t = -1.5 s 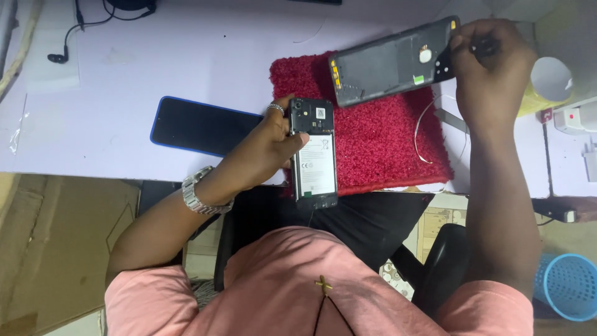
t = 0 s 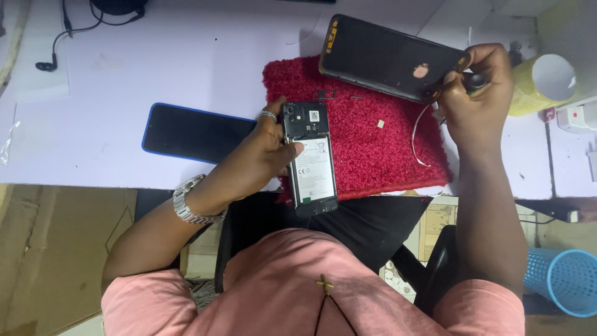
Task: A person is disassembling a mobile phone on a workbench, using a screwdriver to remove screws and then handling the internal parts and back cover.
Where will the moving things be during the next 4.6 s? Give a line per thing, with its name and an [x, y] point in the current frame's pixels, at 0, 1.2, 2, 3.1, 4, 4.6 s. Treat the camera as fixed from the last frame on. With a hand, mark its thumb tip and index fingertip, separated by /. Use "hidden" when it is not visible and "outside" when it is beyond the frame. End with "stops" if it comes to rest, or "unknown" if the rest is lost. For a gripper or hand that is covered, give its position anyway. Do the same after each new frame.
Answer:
opened phone with exposed battery: [310, 159] [250, 120] [308, 162] [308, 162] [314, 156] [310, 153]
black phone back cover: [394, 59] [465, 35] [396, 77] [388, 109] [504, 34] hidden
green-handled screwdriver: [472, 84] [496, 87] [503, 102] [488, 144] hidden hidden
left hand: [303, 146]/[284, 97] [234, 118]/[212, 54] [303, 144]/[285, 98] [304, 147]/[269, 92] [329, 188]/[342, 159] [349, 202]/[374, 192]
right hand: [452, 70]/[463, 68] [513, 56]/[518, 63] [469, 87]/[483, 71] [458, 114]/[486, 110] [568, 57]/[549, 67] unknown

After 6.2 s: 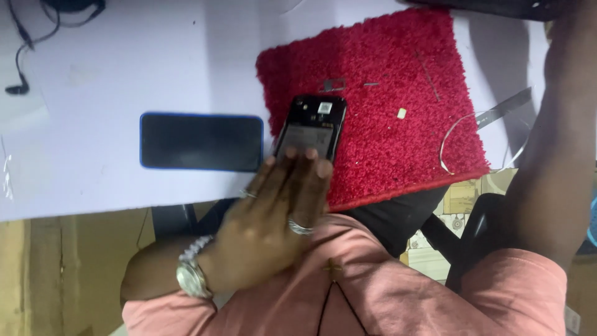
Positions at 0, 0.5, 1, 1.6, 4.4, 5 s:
opened phone with exposed battery: [308, 145] [210, 99] [265, 113] [278, 128] [303, 153] [303, 153]
black phone back cover: hidden hidden hidden hidden [470, 24] [452, 13]
left hand: [326, 205]/[321, 167] [212, 123]/[113, 85] [266, 149]/[253, 131] [293, 170]/[316, 167] outside [299, 81]/[333, 52]

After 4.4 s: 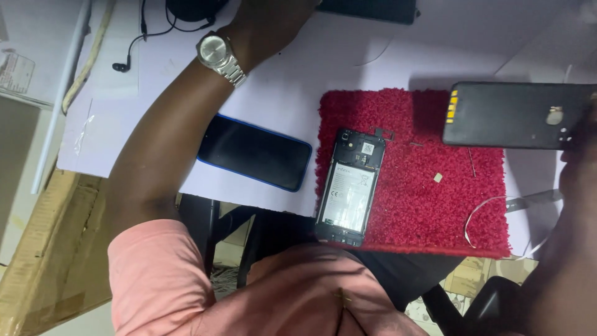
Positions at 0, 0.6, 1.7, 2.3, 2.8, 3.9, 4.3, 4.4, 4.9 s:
black phone back cover: [518, 115] [508, 104] [475, 117] [477, 124] [497, 127] [448, 106] [399, 108] [386, 113] [275, 61]
green-handled screwdriver: hidden [596, 121] [582, 127] [594, 149] outside [590, 126] [515, 117] [509, 117] [560, 120]
left hand: [309, 21]/[322, 9] [363, 123]/[401, 108] [452, 97]/[540, 72] [452, 149]/[487, 84] [434, 157]/[485, 90] [407, 153]/[436, 87] [394, 140]/[394, 86] [375, 122]/[382, 84] [249, 67]/[253, 53]
right hand: [587, 110]/[573, 103] [593, 107]/[591, 91] [574, 106]/[565, 88] [590, 118]/[579, 91] outside [568, 121]/outside [513, 123]/[511, 97] [506, 123]/[508, 101] [505, 141]/[511, 130]

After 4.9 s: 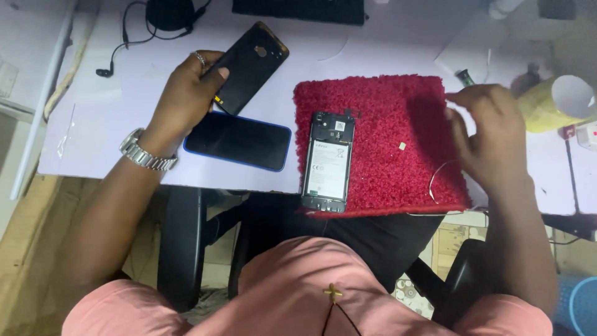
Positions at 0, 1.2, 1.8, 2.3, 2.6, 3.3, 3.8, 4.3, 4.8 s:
opened phone with exposed battery: [327, 162] [330, 165] [408, 150] [493, 102] [391, 160] [341, 179] stops
left hand: [226, 70]/[228, 60] [272, 164]/[268, 137] [329, 240]/[351, 233] [337, 229]/[344, 217] [330, 226]/[339, 216] [325, 225]/[333, 216] [329, 225]/[334, 217] [284, 127]/[279, 86] [237, 56]/[239, 52]
right hand: [447, 113]/[450, 103] [307, 220]/[312, 187] [448, 169]/[452, 156] [526, 125]/[540, 107] [439, 181]/[463, 179] [459, 130]/[459, 115] [417, 121]/[407, 112] [347, 120]/[353, 107] [350, 115]/[353, 110]

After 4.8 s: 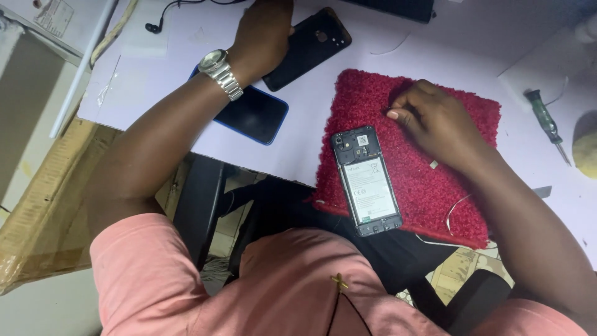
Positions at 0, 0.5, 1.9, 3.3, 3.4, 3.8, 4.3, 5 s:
black phone back cover: [303, 49] [386, 64] [447, 64] [467, 83] [467, 80] [467, 79] [462, 74] [465, 72]
left hand: [284, 31]/[287, 27] [384, 34]/[378, 34] [401, 56]/[422, 10] [405, 78]/[430, 29] [406, 77]/[429, 28] [402, 77]/[425, 22] [401, 70]/[416, 13] [401, 66]/[415, 3]
right hand: [390, 116]/[393, 111] [399, 103]/[414, 92] [511, 89]/[511, 90] [494, 100]/[479, 106] [490, 99]/[477, 104] [484, 99]/[479, 101] [484, 95]/[474, 100] [483, 96]/[482, 102]

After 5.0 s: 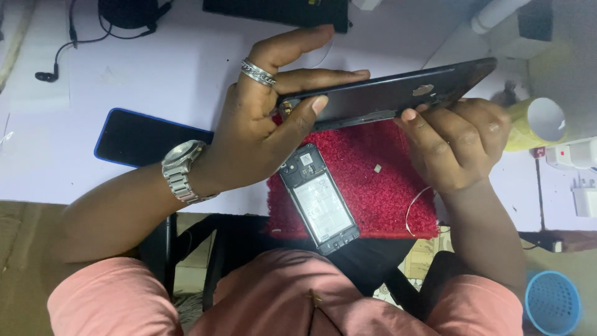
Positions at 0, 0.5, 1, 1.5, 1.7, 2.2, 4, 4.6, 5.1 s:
opened phone with exposed battery: [317, 198] [317, 198] [317, 198] [317, 198] [317, 198] [317, 198] [317, 198] [313, 191] [323, 180]
black phone back cover: [387, 96] [388, 95] [387, 94] [384, 91] [373, 77] [350, 85] [323, 68] stops
red fuzzy mat: [354, 166] [354, 166] [354, 166] [354, 166] [354, 166] [354, 166] [354, 166] [354, 157] [368, 140]
left hand: [324, 103]/[324, 39] [324, 102]/[324, 42] [324, 102]/[325, 42] [325, 98]/[322, 39] [321, 80]/[329, 47] [325, 95]/[348, 65] [336, 121]/[351, 97] [328, 232]/[345, 221] [316, 202]/[356, 199]
right hand: [410, 108]/[410, 115] [413, 103]/[403, 112] [401, 103]/[400, 112] [397, 103]/[388, 111] [407, 99]/[420, 103] [394, 126]/[394, 121] unknown

